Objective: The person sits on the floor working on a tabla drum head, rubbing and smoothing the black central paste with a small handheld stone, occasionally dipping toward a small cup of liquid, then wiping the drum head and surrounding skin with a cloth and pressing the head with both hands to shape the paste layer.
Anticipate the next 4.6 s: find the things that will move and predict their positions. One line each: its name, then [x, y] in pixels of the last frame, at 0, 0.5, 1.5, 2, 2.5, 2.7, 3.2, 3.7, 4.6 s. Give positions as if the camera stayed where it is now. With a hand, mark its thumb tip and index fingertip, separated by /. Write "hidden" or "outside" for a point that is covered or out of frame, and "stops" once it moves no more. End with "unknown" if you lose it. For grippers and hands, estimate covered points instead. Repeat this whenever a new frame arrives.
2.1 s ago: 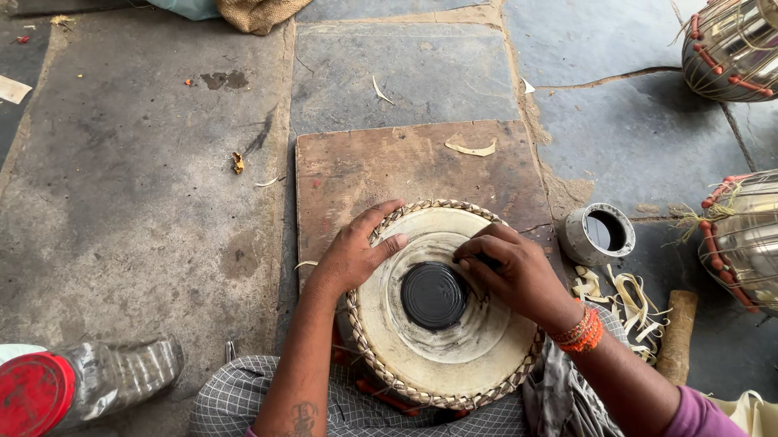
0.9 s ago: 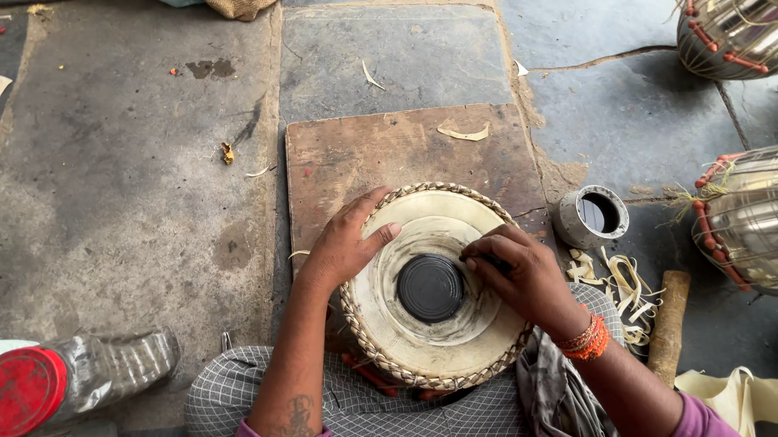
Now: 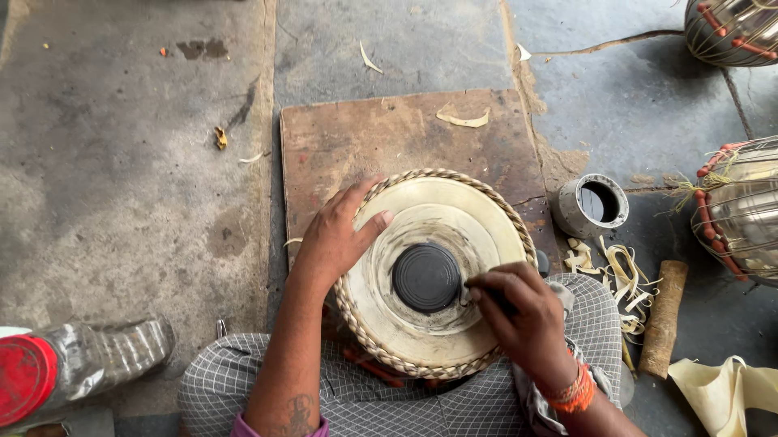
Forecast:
tabla drum with black-smudged head: [433, 274] [432, 274] [426, 274] [430, 278] [428, 277] [415, 272] [422, 276] stops
small flat dark scraper: [492, 297] [467, 244] [497, 249] [468, 255] [491, 312] [498, 250] [487, 233] [457, 246] [500, 235]
left hand: [392, 214]/[375, 176] [397, 216]/[382, 172] [389, 216]/[358, 172] [391, 224]/[378, 176] [390, 216]/[363, 177] [373, 222]/[329, 185] [389, 221]/[372, 174] [387, 227]/[368, 178] [391, 213]/[350, 160]
right hand: [475, 293]/[474, 281] [453, 250]/[446, 236] [475, 251]/[474, 239] [457, 258]/[451, 241] [473, 309]/[472, 296] [478, 250]/[479, 241] [467, 240]/[463, 228] [448, 251]/[441, 237] [481, 234]/[482, 223]

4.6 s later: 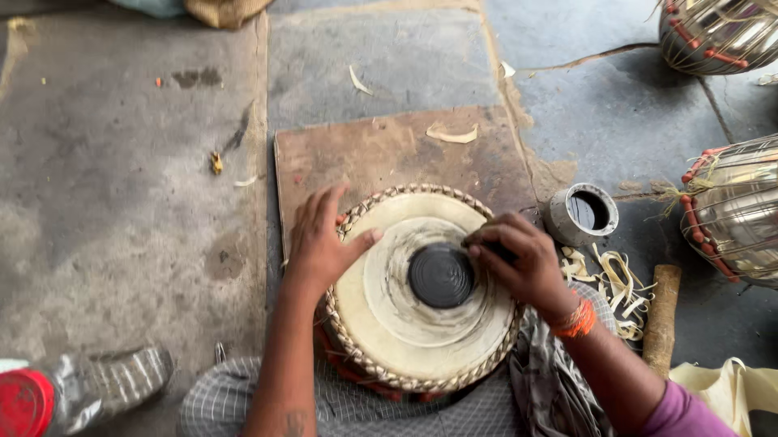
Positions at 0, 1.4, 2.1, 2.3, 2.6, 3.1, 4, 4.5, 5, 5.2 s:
small flat dark scraper: [491, 249] [492, 313] [476, 233] [447, 240] [467, 248] [491, 294] [451, 246] [485, 304] [460, 240] [429, 241]
left hand: [384, 231]/[342, 181] [380, 236]/[352, 202] [392, 237]/[384, 195] [390, 240]/[383, 196] [388, 245]/[379, 200] [371, 241]/[349, 204] [393, 241]/[388, 196] [382, 241]/[370, 199] [399, 232]/[390, 190] [402, 232]/[392, 188]
right hand: [473, 248]/[473, 237] [472, 308]/[473, 296] [458, 240]/[454, 229] [434, 244]/[428, 232] [453, 254]/[450, 241] [475, 298]/[476, 284] [444, 252]/[437, 236] [470, 305]/[466, 291] [446, 248]/[439, 234] [422, 248]/[410, 234]

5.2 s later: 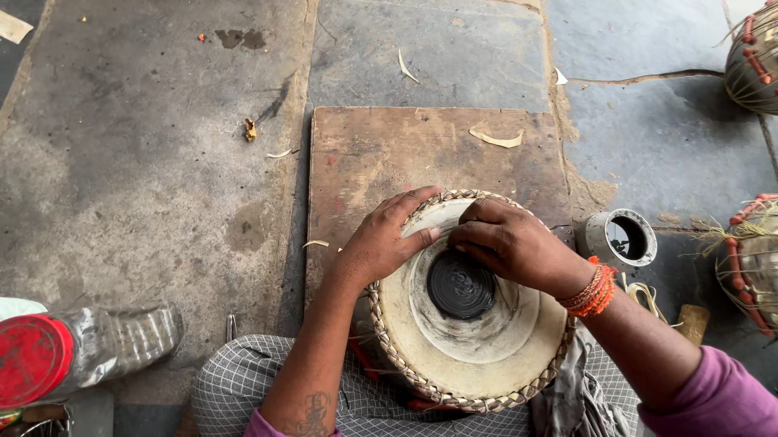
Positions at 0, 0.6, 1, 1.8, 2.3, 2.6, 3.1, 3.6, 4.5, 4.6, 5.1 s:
tabla drum with black-smudged head: [467, 300] [464, 300] [459, 296] [458, 294] [452, 284] [453, 285] [465, 287] [462, 279] [430, 293] [431, 292] [466, 291]
small flat dark scraper: [470, 246] [507, 349] [527, 280] [506, 295] [535, 294] [513, 269] [523, 290] [636, 274] [530, 278] [527, 277] [541, 285]
stained gray cloth: [579, 391] [579, 391] [579, 391] [579, 391] [579, 391] [579, 391] [579, 391] [579, 391] [579, 391] [579, 391] outside
left hand: [441, 232]/[437, 185] [432, 235]/[423, 192] [432, 229]/[428, 181] [433, 230]/[417, 186] [400, 238]/[368, 204] [412, 229]/[391, 184] [414, 230]/[403, 192] [399, 235]/[382, 199] [356, 256]/[330, 225] [360, 254]/[332, 224] [392, 262]/[373, 230]
right hand: [462, 253]/[452, 236] [494, 349]/[494, 333] [503, 281]/[504, 268] [491, 293]/[490, 280] [504, 290]/[506, 277] [491, 267]/[490, 255] [507, 288]/[506, 275] [606, 254]/[602, 238] [515, 271]/[511, 261] [513, 271]/[508, 264] [557, 370]/[570, 375]

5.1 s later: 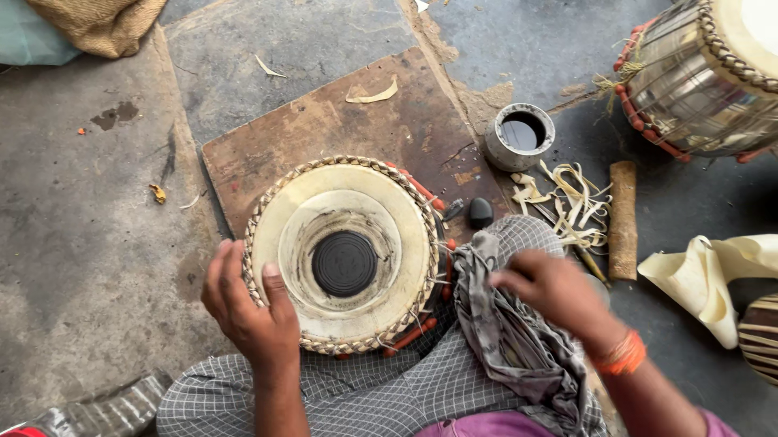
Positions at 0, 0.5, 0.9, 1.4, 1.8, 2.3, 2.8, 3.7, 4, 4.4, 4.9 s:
tabla drum with black-smudged head: [344, 256] [344, 256] [344, 256] [344, 256] [344, 256] [360, 257] [361, 257] [327, 260] stops
stained gray cloth: [523, 334] [551, 370] [488, 404] [461, 387] [489, 313] [441, 301] [441, 322] [442, 364] [444, 359] [427, 353] [467, 321]
left hand: [270, 260]/[238, 241] [536, 368]/[532, 337] [442, 349]/[448, 344] [447, 343]/[441, 336] [340, 304]/[343, 298] [294, 220]/[288, 198] [290, 222]/[283, 204] [402, 308]/[402, 269] [386, 309]/[391, 317] [383, 287]/[382, 298] [359, 292]/[354, 285]
right hand: [488, 280]/[508, 279] [579, 288]/[553, 293] [511, 342]/[498, 327] [516, 344]/[476, 321] [499, 240]/[476, 205] [412, 229]/[378, 217] [448, 279]/[417, 261] [476, 342]/[447, 344] [461, 309]/[449, 311] [472, 334]/[456, 334] [451, 263]/[434, 228]

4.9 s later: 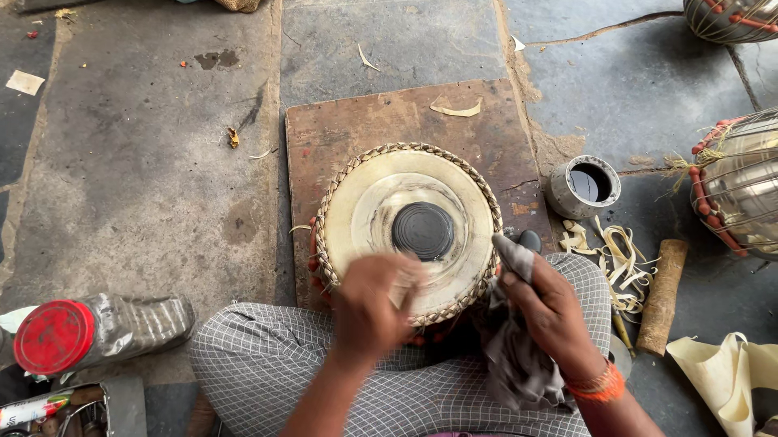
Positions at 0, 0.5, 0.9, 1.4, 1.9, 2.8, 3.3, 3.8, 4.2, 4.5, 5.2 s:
tabla drum with black-smudged head: [408, 238] [423, 261] [422, 263] [418, 263] [417, 261] [416, 243] [416, 243] [416, 243] [416, 243] [415, 250] [427, 261]
stained gray cloth: [520, 334] [535, 320] [526, 308] [531, 326] [530, 333] [542, 316] [514, 317] [496, 321] [588, 340] [534, 308] [521, 265]
left hand: [426, 275]/[417, 269] [382, 192]/[361, 169] [374, 196]/[375, 178] [370, 199]/[374, 182] [370, 196]/[374, 180] [430, 246]/[406, 207] [473, 272]/[473, 273] [464, 283]/[458, 282] [474, 353]/[460, 321] [359, 185]/[356, 166] [378, 196]/[384, 175]
right hand: [506, 280]/[497, 243] [498, 231]/[475, 192] [472, 248]/[451, 223] [495, 263]/[482, 248] [499, 280]/[481, 256] [619, 333]/[557, 332] [589, 298]/[558, 300] [567, 349]/[525, 339] [653, 370]/[624, 328] [450, 311]/[440, 272] [441, 236]/[415, 210]

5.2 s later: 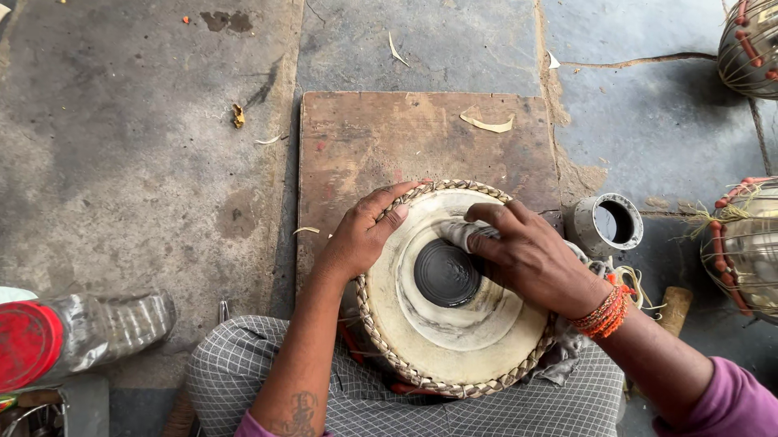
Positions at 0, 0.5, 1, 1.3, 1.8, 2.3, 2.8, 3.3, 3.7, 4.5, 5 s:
tabla drum with black-smudged head: [455, 289] [454, 290] [455, 289] [450, 279] [471, 296] [471, 296] [447, 283] [452, 287] [454, 282] [464, 286] [464, 286]
stained gray cloth: [566, 313] [579, 303] [578, 317] [572, 319] [617, 377] [601, 367] [519, 333] [526, 372] [564, 336] [540, 378] [540, 363]
left hand: [407, 209]/[414, 185] [407, 216]/[413, 191] [402, 210]/[410, 187] [387, 198]/[391, 177] [596, 381]/[580, 380] [562, 366]/[546, 369] [394, 211]/[388, 179] [389, 227]/[388, 198] [382, 213]/[382, 189] [519, 355]/[509, 352] [501, 336]/[495, 336]
right hand: [476, 266]/[453, 235] [502, 296]/[486, 274] [503, 324]/[483, 296] [490, 340]/[466, 315] [674, 379]/[629, 376] [675, 400]/[608, 351] [481, 241]/[455, 208] [512, 308]/[490, 278] [492, 353]/[458, 315] [579, 417]/[548, 395] [629, 379]/[549, 326]

